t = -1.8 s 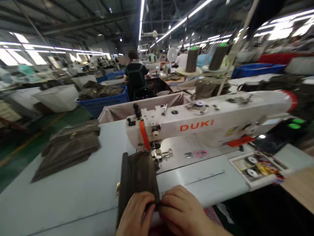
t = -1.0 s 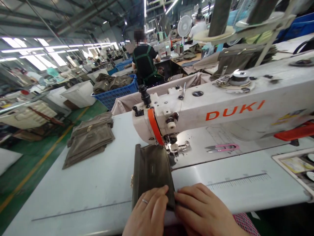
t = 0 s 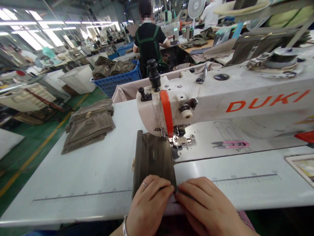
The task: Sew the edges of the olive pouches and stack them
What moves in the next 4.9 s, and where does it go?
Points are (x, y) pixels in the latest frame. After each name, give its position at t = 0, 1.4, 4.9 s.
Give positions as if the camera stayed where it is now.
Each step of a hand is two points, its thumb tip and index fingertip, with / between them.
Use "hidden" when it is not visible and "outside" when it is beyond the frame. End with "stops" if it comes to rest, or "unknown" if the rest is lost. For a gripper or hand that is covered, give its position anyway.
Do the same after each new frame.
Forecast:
olive zippered pouch: (155, 164) (151, 141) (144, 161)
left hand: (170, 193)/(177, 190) (165, 157)/(172, 156) (167, 178)/(170, 163)
right hand: (187, 206)/(177, 199) (178, 163)/(169, 158) (179, 153)/(182, 156)

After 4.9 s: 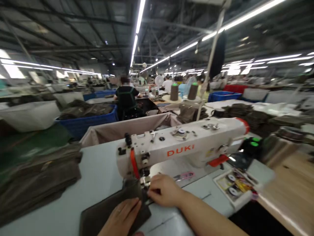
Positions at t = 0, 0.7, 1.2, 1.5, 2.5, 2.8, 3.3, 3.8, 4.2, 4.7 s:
olive zippered pouch: (114, 213) (114, 220) (114, 211) (114, 212) (109, 184) (110, 181) (110, 183) (111, 185) (111, 190) (110, 186)
left hand: (137, 229)/(140, 207) (143, 227)/(146, 212) (140, 215)/(144, 201) (140, 214)/(144, 203) (132, 195)/(137, 191) (133, 194)/(136, 191) (133, 192)/(135, 187) (137, 194)/(141, 193) (138, 193)/(140, 193) (137, 187)/(140, 189)
right hand: (148, 194)/(151, 197) (151, 203)/(140, 205) (152, 200)/(142, 201) (151, 199)/(142, 201) (151, 185)/(150, 185) (151, 185)/(151, 184) (144, 191)/(141, 191) (149, 191)/(147, 194) (146, 192)/(139, 193) (146, 189)/(141, 190)

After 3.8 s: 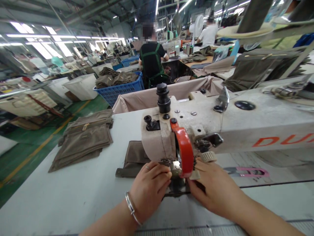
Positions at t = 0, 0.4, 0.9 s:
left hand: (170, 178)/(175, 177) (172, 177)/(175, 177) (170, 168)/(173, 170)
right hand: (188, 178)/(184, 181) (182, 178)/(173, 177) (182, 173)/(175, 171)

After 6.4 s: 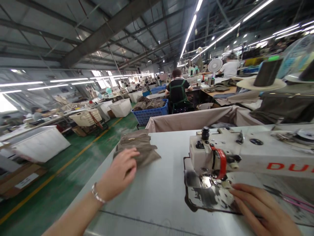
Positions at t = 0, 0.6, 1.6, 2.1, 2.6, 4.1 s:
olive zippered pouch: (138, 154) (158, 204) (186, 235) (160, 234) (173, 181) (178, 186)
left hand: (136, 168)/(137, 171) (168, 187)/(169, 186) (185, 219)/(181, 208) (181, 219)/(183, 214) (198, 168)/(195, 163) (196, 209)/(208, 197)
right hand: (236, 210)/(229, 196) outside (206, 228)/outside outside (206, 194)/(198, 189) (240, 204)/(223, 198)

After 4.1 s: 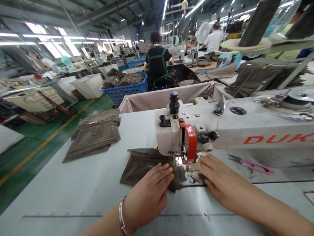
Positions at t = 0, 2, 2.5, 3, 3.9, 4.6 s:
olive zippered pouch: (150, 168) (150, 159) (148, 146) (148, 146) (151, 197) (159, 203)
left hand: (164, 191)/(177, 177) (173, 180)/(177, 178) (171, 162)/(173, 162) (170, 160)/(173, 160) (146, 181)/(139, 176) outside
right hand: (205, 178)/(191, 175) (190, 186)/(176, 178) (186, 178)/(177, 169) (186, 179)/(177, 169) (176, 186)/(173, 173) outside

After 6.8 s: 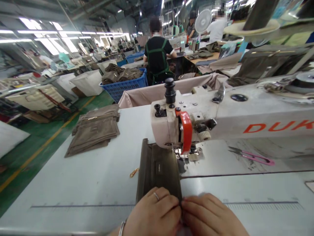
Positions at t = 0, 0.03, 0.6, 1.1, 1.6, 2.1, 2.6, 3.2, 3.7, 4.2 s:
olive zippered pouch: (159, 176) (159, 175) (160, 175) (157, 157) (154, 142) (153, 137) (143, 164) (150, 182) (148, 172) (149, 155)
left hand: (180, 213)/(181, 208) (180, 218)/(181, 215) (178, 210)/(181, 211) (174, 182)/(180, 184) (171, 161)/(175, 162) (170, 152)/(174, 153) (168, 177)/(167, 162) (173, 202)/(183, 184) (174, 191)/(182, 178) (172, 169)/(177, 161)
right hand: (194, 225)/(184, 218) (194, 225)/(184, 218) (192, 219)/(183, 211) (185, 192)/(176, 185) (183, 173)/(175, 164) (184, 168)/(176, 161) (185, 168)/(177, 163) (190, 182)/(181, 183) (189, 178)/(176, 174) (188, 171)/(176, 160)

